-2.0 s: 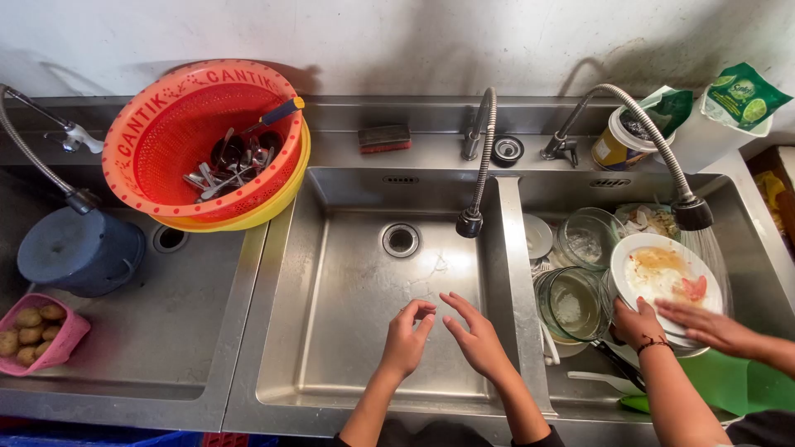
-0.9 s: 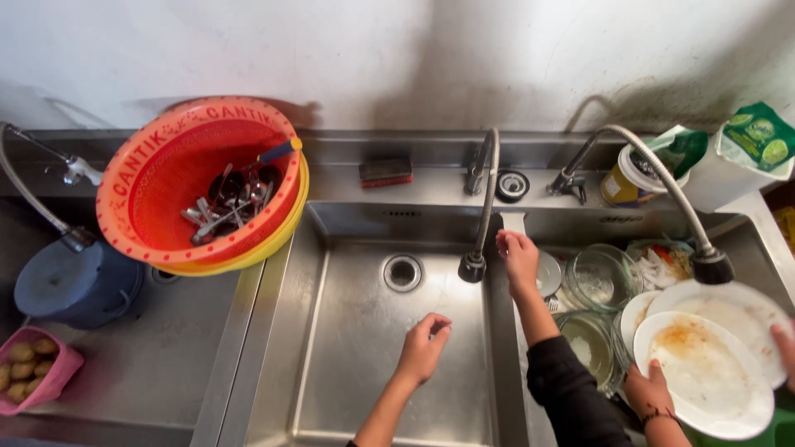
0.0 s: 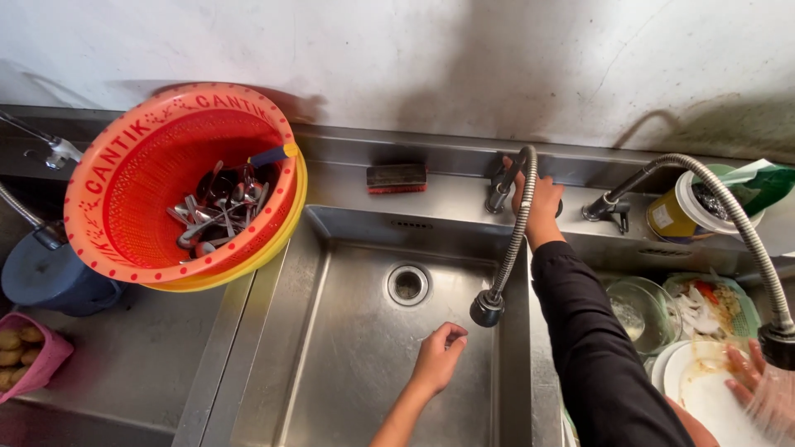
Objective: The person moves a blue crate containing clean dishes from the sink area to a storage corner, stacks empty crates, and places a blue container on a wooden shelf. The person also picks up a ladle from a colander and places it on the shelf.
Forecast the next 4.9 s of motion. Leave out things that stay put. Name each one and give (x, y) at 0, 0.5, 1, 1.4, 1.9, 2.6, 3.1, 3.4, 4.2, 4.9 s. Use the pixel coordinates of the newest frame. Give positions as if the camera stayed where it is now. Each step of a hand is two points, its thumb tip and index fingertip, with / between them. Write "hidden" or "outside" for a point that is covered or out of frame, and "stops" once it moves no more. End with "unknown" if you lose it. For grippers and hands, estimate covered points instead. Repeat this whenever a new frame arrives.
left hand: (464, 339)/(464, 334) (447, 360)/(449, 357) (462, 337)/(472, 335) (458, 297)/(469, 303) (461, 295)/(458, 298) (289, 431)/(275, 416) outside outside outside outside
right hand: (524, 180)/(507, 159) (524, 203)/(526, 186) (480, 315)/(474, 322) (475, 301)/(470, 300) (472, 315)/(457, 307) (319, 369)/(309, 347) outside outside outside outside

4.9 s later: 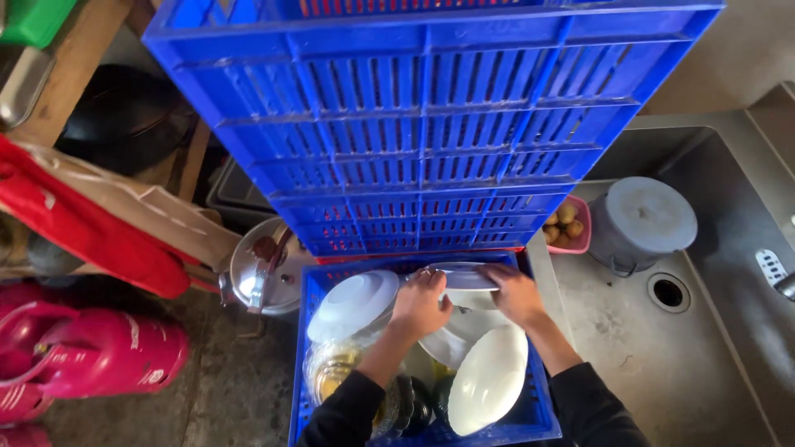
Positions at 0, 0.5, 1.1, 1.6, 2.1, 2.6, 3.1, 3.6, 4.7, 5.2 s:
blue crate of dishes: (422, 354) (422, 354) (422, 354) (426, 349) (413, 360) (416, 362) (419, 358) (415, 352) outside outside
white oval plates: (462, 277) (462, 274) (461, 287) (461, 287) (461, 287) (461, 287) (466, 300) (463, 321) (221, 432) outside
white oval bowl: (487, 379) (487, 379) (487, 379) (487, 379) (487, 379) (487, 379) (488, 395) hidden outside outside
left hand: (445, 297)/(443, 279) (449, 283)/(459, 271) (337, 300)/(331, 282) (311, 331)/(306, 337) (301, 329)/(309, 345) (306, 335)/(308, 355) (311, 329)/(319, 351) (294, 373)/(307, 343) outside outside
right hand: (498, 289)/(480, 266) (489, 291)/(476, 268) (538, 296)/(537, 290) (527, 309)/(523, 321) (517, 337)/(518, 344) (525, 316)/(515, 326) (520, 319)/(506, 327) (515, 365)/(516, 330) (315, 358)/(329, 374) (142, 393)/(167, 407)

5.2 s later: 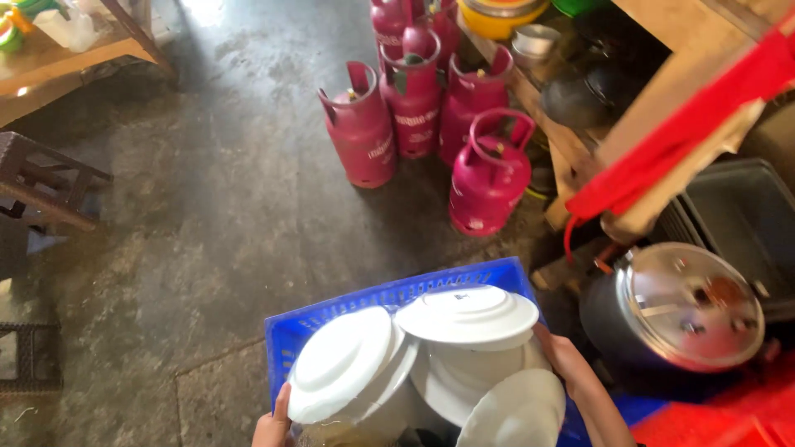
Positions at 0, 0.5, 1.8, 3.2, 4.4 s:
blue crate of dishes: (420, 370) (415, 288) (375, 225) (397, 211) (397, 211)
white oval plates: (467, 315) (453, 223) (385, 169) (397, 156) hidden
white oval bowl: (514, 415) hidden (381, 206) (407, 184) hidden
left hand: (292, 392)/(292, 376) (320, 285)/(323, 296) (312, 187)/(317, 204) (366, 203)/(366, 206) (635, 406)/(648, 396)
right hand: (536, 323)/(522, 342) (507, 239)/(498, 253) (417, 181)/(421, 197) (396, 214)/(400, 211) (666, 421)/(697, 420)

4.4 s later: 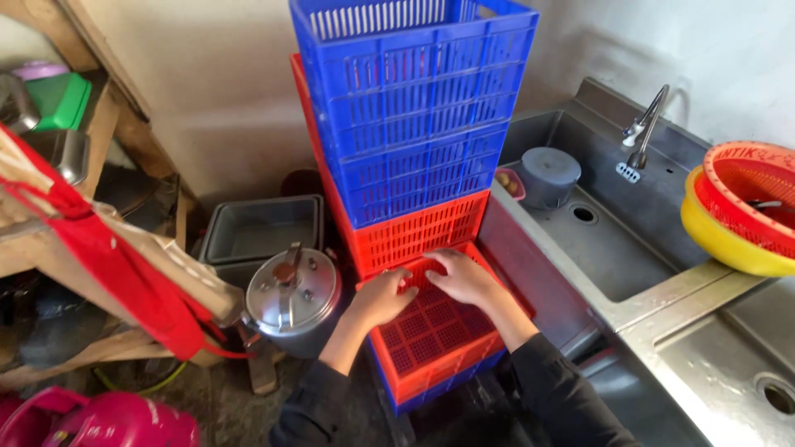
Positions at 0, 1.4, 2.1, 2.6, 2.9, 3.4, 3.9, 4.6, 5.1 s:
empty deep blue crate: (414, 68) (424, 42) (420, 261) (412, 273) (419, 273) (423, 281) (427, 268) stops
left hand: (416, 290)/(409, 278) (390, 53)/(377, 7) (400, 307)/(376, 268) (406, 329)/(396, 314) (417, 332)/(409, 317) (417, 344)/(409, 340) (422, 279)/(411, 273) (374, 156)/(363, 145) (344, 277)/(316, 267)
right hand: (428, 273)/(427, 253) (493, 46)/(505, 6) (511, 249)/(501, 222) (477, 300)/(468, 287) (488, 298)/(480, 290) (492, 305)/(485, 302) (472, 254)/(465, 244) (446, 147)/(447, 124) (491, 247)/(498, 234)

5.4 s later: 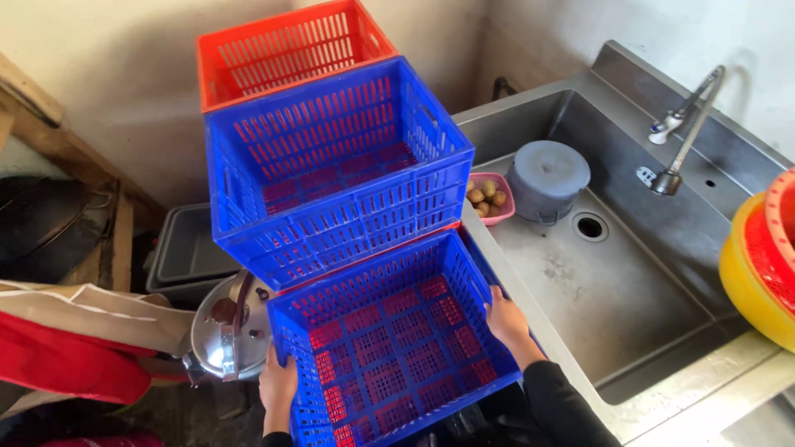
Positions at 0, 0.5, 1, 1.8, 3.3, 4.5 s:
empty deep blue crate: (397, 341) (629, 397) stops
left hand: (294, 355)/(269, 338) (470, 419)/(472, 389) outside outside outside outside
right hand: (486, 305)/(494, 288) (489, 431)/(481, 388) outside outside outside outside

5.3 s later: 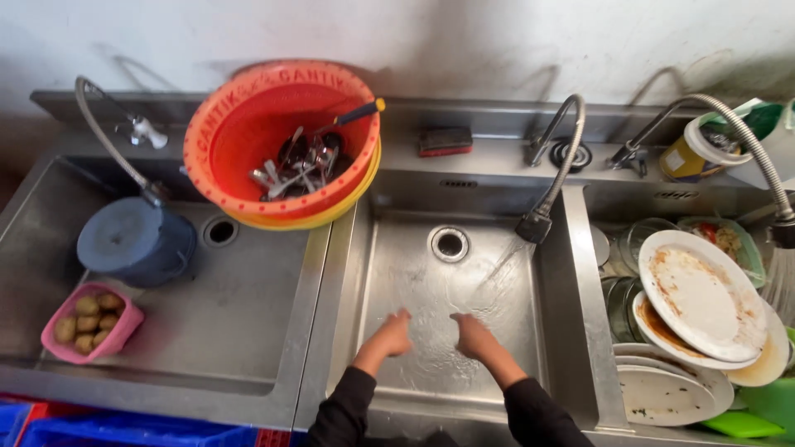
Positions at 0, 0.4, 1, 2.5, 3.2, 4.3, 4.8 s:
red colander of cutlery nested in yellow basin: (283, 144) (283, 144) (283, 144) (288, 225) (290, 241) (314, 155) (321, 144)
left hand: (412, 349)/(410, 313) (433, 313)/(419, 321) (446, 320)/(424, 279) (257, 333)/(222, 326) (245, 313)/(234, 300) (272, 228)/(259, 224) (314, 361)/(310, 353)
right hand: (457, 330)/(457, 325) (466, 307)/(474, 308) (447, 326)/(457, 287) (376, 257)/(387, 242) (380, 276)/(390, 259) (385, 199)/(388, 201) (310, 308)/(300, 294)

